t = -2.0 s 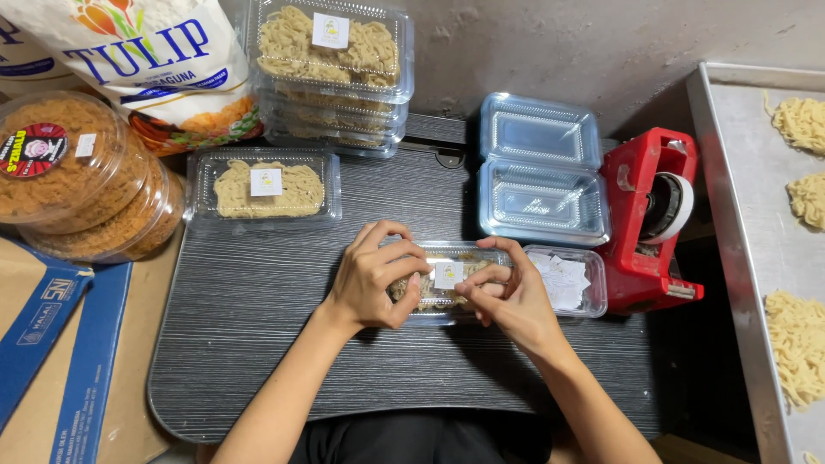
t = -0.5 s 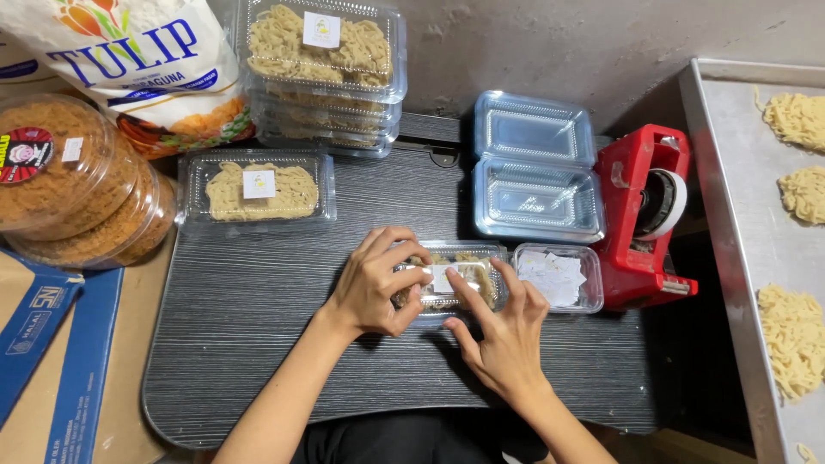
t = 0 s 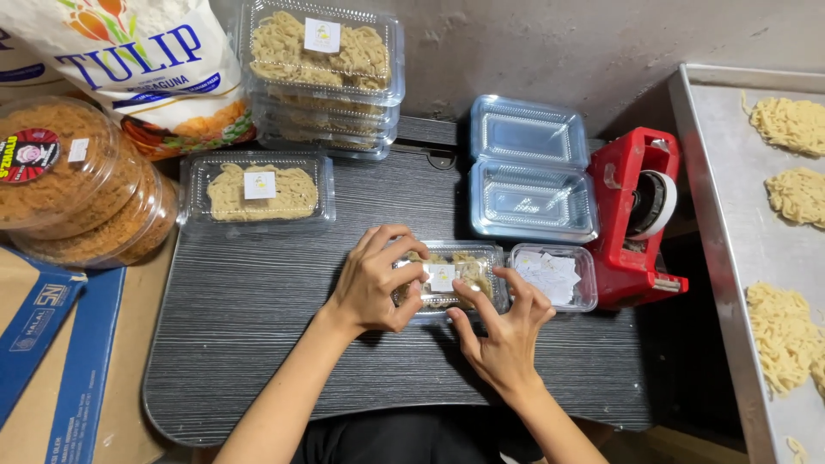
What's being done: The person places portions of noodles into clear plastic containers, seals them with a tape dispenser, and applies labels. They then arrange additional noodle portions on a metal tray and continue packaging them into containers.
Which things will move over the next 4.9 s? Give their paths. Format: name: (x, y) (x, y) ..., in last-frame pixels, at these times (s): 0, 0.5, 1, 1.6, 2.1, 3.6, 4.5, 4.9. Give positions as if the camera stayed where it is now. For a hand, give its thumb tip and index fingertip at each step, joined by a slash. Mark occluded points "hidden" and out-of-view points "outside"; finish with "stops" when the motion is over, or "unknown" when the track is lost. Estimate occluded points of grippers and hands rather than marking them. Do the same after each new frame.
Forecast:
labeled clear container of noodles: (442, 280) (444, 281) (424, 291) (327, 273) (257, 181) (246, 176) stops
left hand: (415, 288)/(416, 281) (442, 307)/(443, 266) (421, 328)/(445, 262) (299, 317)/(341, 244) (245, 219)/(266, 159) (292, 218)/(283, 171) (453, 251)/(455, 217) (485, 237)/(470, 200)
right hand: (450, 308)/(458, 287) (456, 303)/(479, 266) (419, 327)/(434, 286) (341, 297)/(358, 239) (284, 209)/(281, 165) (286, 209)/(278, 162) (473, 238)/(477, 214) (504, 232)/(494, 227)

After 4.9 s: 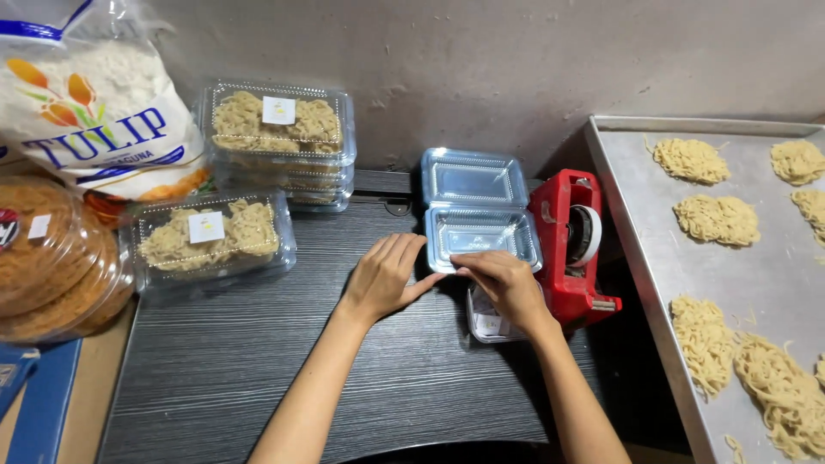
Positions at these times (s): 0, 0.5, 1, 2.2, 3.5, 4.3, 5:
clear plastic clamshell container: (478, 210) (477, 210) (478, 209) (457, 231) (460, 227) (529, 200) (408, 295)
left hand: (443, 276)/(426, 242) (444, 275)/(424, 239) (444, 274)/(424, 235) (473, 312)/(448, 270) (439, 286)/(428, 256) (472, 298)/(485, 268) (272, 256)/(289, 222)
right hand: (458, 269)/(449, 265) (460, 268)/(451, 263) (460, 265)/(452, 259) (465, 305)/(463, 291) (465, 273)/(451, 282) (512, 266)/(492, 276) (400, 374)/(385, 362)

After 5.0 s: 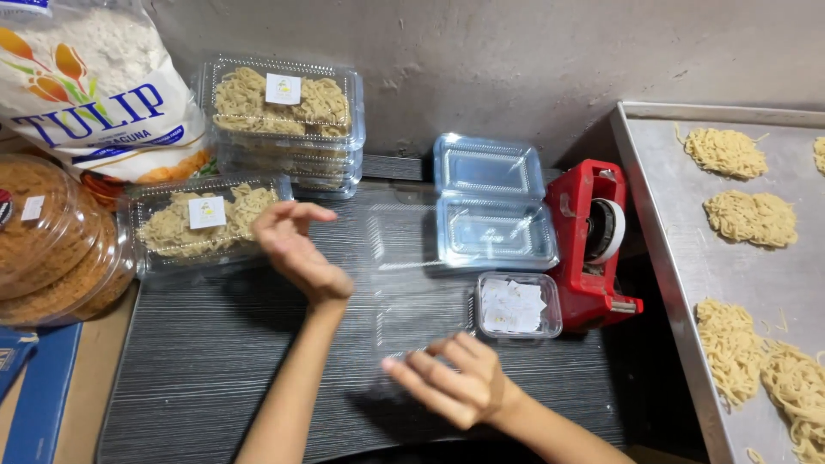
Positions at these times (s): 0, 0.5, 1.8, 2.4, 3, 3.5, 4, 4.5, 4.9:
clear plastic clamshell container: (415, 286) (367, 321) (347, 281) stops
oblong noodle portion: (728, 349) (728, 349) (739, 361) (702, 356) (723, 366) (648, 179) (662, 167) stops
small ragged noodle portion: hidden outside outside outside (795, 167) (803, 170) stops
large darker noodle portion: (797, 393) (797, 393) (797, 393) (797, 393) (797, 393) (797, 393) outside outside (728, 263)
left hand: (273, 244)/(292, 208) (321, 308)/(341, 286) (753, 410)/(750, 302) (707, 359)/(704, 325) (732, 381)/(724, 345) (662, 178)/(647, 152) (683, 172)/(659, 136) (746, 403)/(720, 383) (753, 358)/(719, 331)
right hand: (405, 372)/(390, 360) (363, 432)/(344, 388) outside outside (806, 159)/(817, 140) outside (785, 433)/outside (783, 431)/(810, 378) (678, 278)/(697, 243)

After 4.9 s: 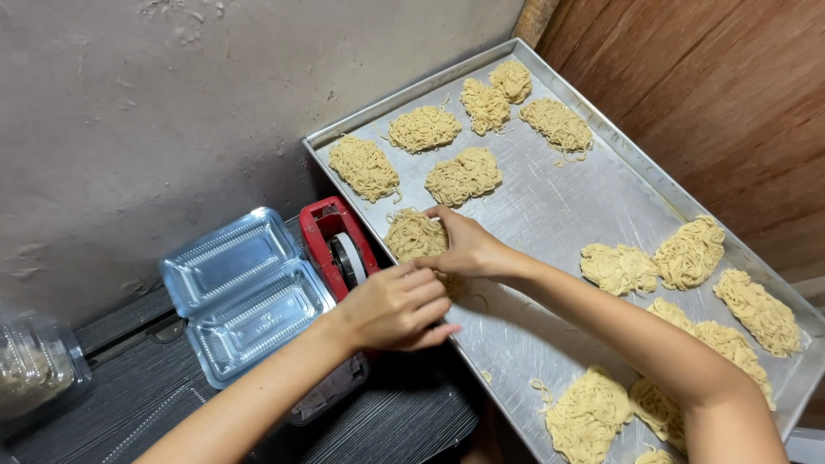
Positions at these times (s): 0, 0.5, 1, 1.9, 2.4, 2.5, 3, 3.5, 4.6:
large darker noodle portion: (423, 247) (434, 262) (427, 254) stops
small pale noodle portion: (619, 268) (617, 266) (613, 267) (532, 165) stops
oval noodle portion: (690, 251) (690, 251) (690, 251) (690, 252) (682, 257) (682, 259) (699, 269) (546, 254) (501, 240)
small noodle portion: (668, 317) (668, 317) (668, 317) (668, 317) (668, 317) (668, 317) (668, 317) (668, 317) (656, 343)
left hand: (460, 327)/(438, 312) (448, 249)/(435, 231) (495, 242)/(482, 237) (498, 222)/(485, 201) (516, 243)/(511, 217) (517, 244)/(512, 218) (527, 253)/(525, 228) (473, 206)/(466, 199) (630, 436)/(617, 381)
right hand: (414, 267)/(426, 219) (611, 292)/(607, 235) (606, 293)/(604, 255) (687, 259)/(663, 213) (694, 297)/(671, 239) (692, 298)/(664, 233) (702, 302)/(692, 254) (561, 281)/(534, 246) (672, 380)/(648, 332)

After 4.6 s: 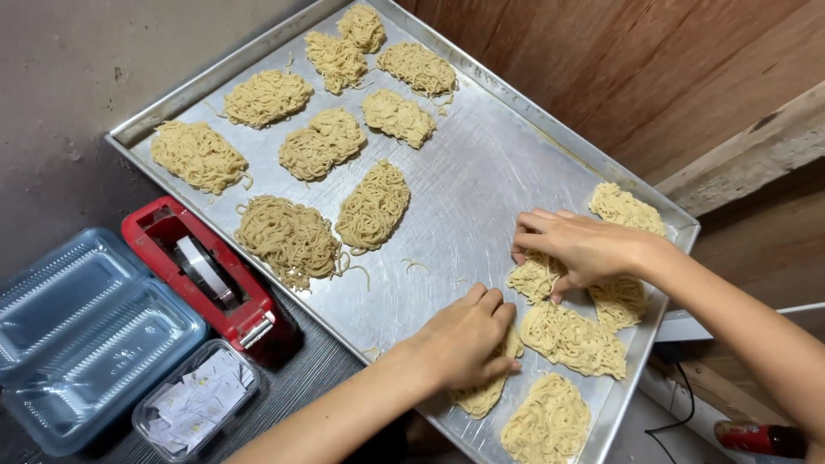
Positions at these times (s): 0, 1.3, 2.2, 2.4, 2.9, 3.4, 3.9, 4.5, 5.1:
broad noodle portion: (487, 374) (410, 328) (387, 335) stops
small noodle portion: (539, 273) (441, 180) (453, 184) stops
long noodle portion: (574, 340) (574, 340) (564, 336) (565, 336) (564, 338) (575, 333) (493, 142) (475, 149) (475, 149)
oval noodle portion: (545, 420) (545, 420) (545, 420) (560, 418) (563, 431) (569, 445) (454, 301) (445, 304) (445, 304)
oblong noodle portion: (617, 296) (617, 296) (617, 296) (617, 296) (617, 296) (617, 296) (617, 296) (609, 285) (608, 280)
left hand: (520, 371)/(505, 321) (403, 316)/(402, 301) (527, 375)/(495, 352) (578, 434)/(549, 364) (534, 432)/(549, 386) (555, 453)/(562, 422) (467, 303)/(442, 270) (451, 284)/(422, 256) (452, 286)/(426, 262)
right hand: (556, 305)/(528, 265) (433, 182)/(442, 158) (552, 367)/(565, 298) (558, 365)/(566, 302) (556, 365)/(570, 316) (559, 359)/(564, 322) (491, 136)/(498, 125) (586, 260)/(621, 253) (586, 297)/(633, 247)

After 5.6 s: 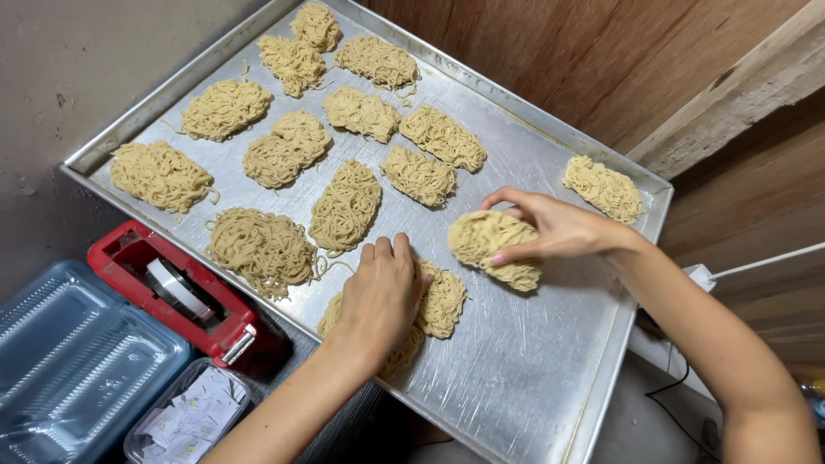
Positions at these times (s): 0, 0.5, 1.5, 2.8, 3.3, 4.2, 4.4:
oval noodle portion: (346, 205) (346, 205) (346, 205) (349, 198) (333, 235) outside outside
small noodle portion: (419, 175) (419, 175) (419, 175) (396, 184) (366, 208) outside outside
oblong noodle portion: (495, 249) (468, 253) stops
narrow pale noodle portion: (602, 188) (594, 178) (599, 193) (509, 174) (509, 174) (509, 174) hidden
left hand: (429, 281)/(403, 260) (451, 206)/(422, 169) (449, 209)/(437, 151) (359, 242)/(321, 203) (362, 253)/(349, 204) outside outside
right hand: (499, 268)/(482, 215) (582, 185)/(610, 165) (573, 201)/(611, 170) (385, 208)/(376, 184) (370, 245)/(353, 186) outside outside

